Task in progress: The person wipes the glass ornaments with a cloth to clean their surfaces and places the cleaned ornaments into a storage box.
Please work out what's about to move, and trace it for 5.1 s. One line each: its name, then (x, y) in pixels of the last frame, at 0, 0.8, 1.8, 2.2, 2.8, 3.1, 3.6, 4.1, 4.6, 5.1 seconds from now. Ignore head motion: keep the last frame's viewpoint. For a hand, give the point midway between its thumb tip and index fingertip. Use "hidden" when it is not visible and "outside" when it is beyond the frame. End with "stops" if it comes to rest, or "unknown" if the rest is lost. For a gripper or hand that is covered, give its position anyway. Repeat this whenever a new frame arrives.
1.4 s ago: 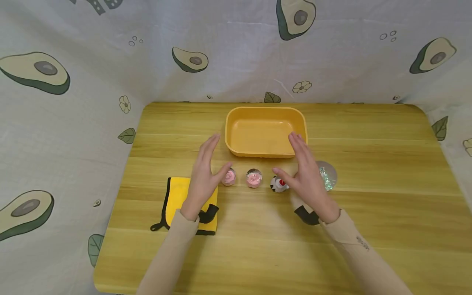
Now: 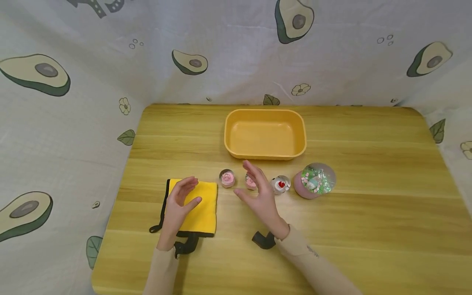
yellow cloth with black trim: (190, 207) (190, 207) (190, 207) (189, 208) (189, 208) (191, 208) (201, 196) (211, 193) (222, 191) (230, 193)
small snow globe with pink base: (227, 178) (227, 178) (228, 178) (226, 180) (228, 184) (231, 183) (238, 180) (246, 180) (253, 181) (251, 186)
left hand: (204, 189) (215, 204) (220, 207) (220, 208) (218, 207) (214, 202) (206, 189) (213, 186) (215, 182) (231, 182)
right hand: (249, 177) (234, 181) (234, 178) (232, 180) (233, 184) (237, 184) (243, 180) (253, 180) (265, 183) (262, 187)

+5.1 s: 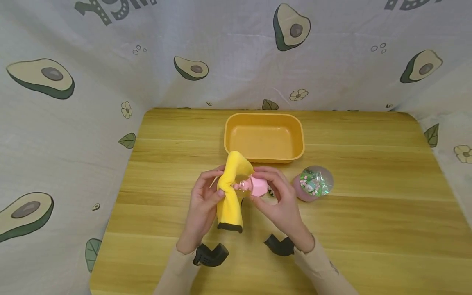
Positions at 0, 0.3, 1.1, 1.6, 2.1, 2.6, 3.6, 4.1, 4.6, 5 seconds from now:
yellow cloth with black trim: (231, 192) (233, 193) (236, 203) (241, 205) (235, 199) (230, 201) (229, 203) (233, 204) (234, 201) (227, 202)
small snow globe with pink base: (251, 186) (252, 185) (253, 192) (256, 201) (251, 192) (246, 195) (246, 194) (249, 192) (249, 194) (245, 195)
left hand: (231, 182) (238, 181) (253, 194) (258, 202) (249, 192) (245, 186) (243, 186) (247, 196) (247, 195) (242, 187)
right hand: (262, 188) (263, 185) (265, 193) (262, 194) (257, 193) (255, 196) (256, 194) (259, 192) (257, 194) (253, 196)

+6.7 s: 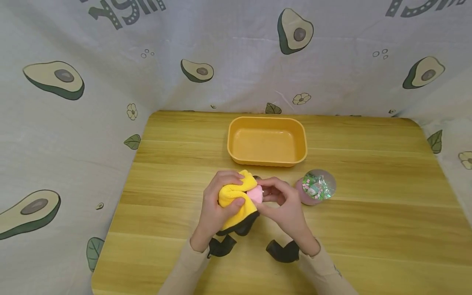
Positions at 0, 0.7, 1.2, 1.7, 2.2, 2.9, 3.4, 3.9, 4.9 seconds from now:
yellow cloth with black trim: (237, 201) (241, 199) (232, 198) (227, 193) (231, 193) (242, 200) (236, 201) (238, 201) (239, 198)
small snow globe with pink base: (251, 194) (256, 196) (249, 194) (267, 182) (274, 189) (263, 188) (253, 189) (253, 191) (256, 192)
left hand: (251, 192) (254, 192) (244, 184) (232, 179) (236, 180) (255, 183) (248, 177) (250, 179) (253, 184)
right hand: (265, 195) (267, 192) (260, 198) (281, 188) (276, 188) (269, 189) (264, 192) stops

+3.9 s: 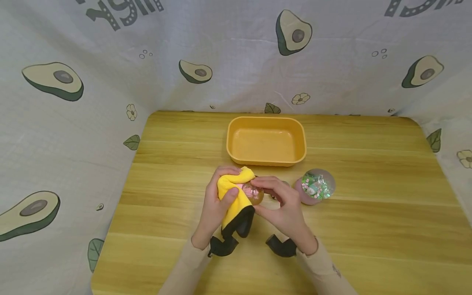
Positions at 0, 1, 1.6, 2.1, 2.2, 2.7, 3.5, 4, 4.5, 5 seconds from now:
left hand: (248, 181) (251, 186) (248, 183) (256, 193) (258, 194) (256, 188) (248, 184) (251, 188) (255, 195) (250, 186)
right hand: (262, 194) (261, 192) (259, 205) (268, 189) (271, 187) (267, 188) (256, 207) (264, 199) (266, 189) (260, 193)

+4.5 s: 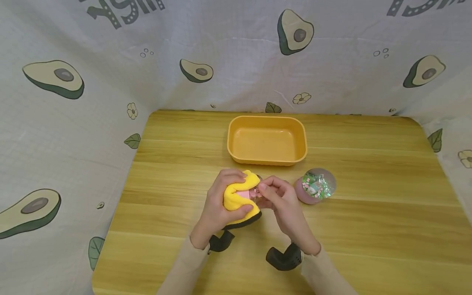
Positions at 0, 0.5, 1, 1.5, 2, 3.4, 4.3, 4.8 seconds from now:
yellow cloth with black trim: (240, 202) (233, 199) (230, 204) (228, 205) (228, 201) hidden (222, 202) (221, 202)
small snow globe with pink base: (253, 195) (248, 193) (245, 197) (246, 202) (259, 188) (252, 127) (246, 133) (245, 132)
left hand: (256, 194) (251, 185) (249, 187) (244, 188) (241, 187) unknown
right hand: (267, 188) (261, 192) (255, 207) (256, 211) (270, 182) (260, 121) (254, 126) (252, 127)

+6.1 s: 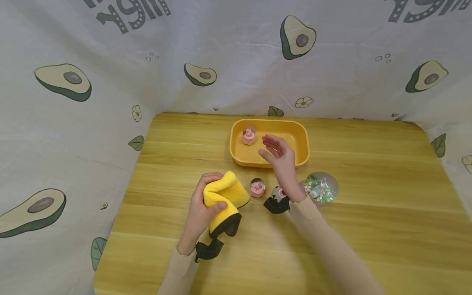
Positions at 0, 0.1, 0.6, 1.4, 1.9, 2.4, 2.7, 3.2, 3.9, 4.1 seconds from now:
yellow cloth with black trim: (225, 201) (225, 201) (225, 201) hidden hidden (223, 197) (224, 198) (232, 202) (240, 206) (238, 206)
small snow globe with pink base: (257, 188) (257, 188) (257, 188) (257, 187) (255, 188) (252, 191) stops
right hand: (272, 143) (273, 149) (271, 178) (265, 189) (262, 190) (263, 195) stops

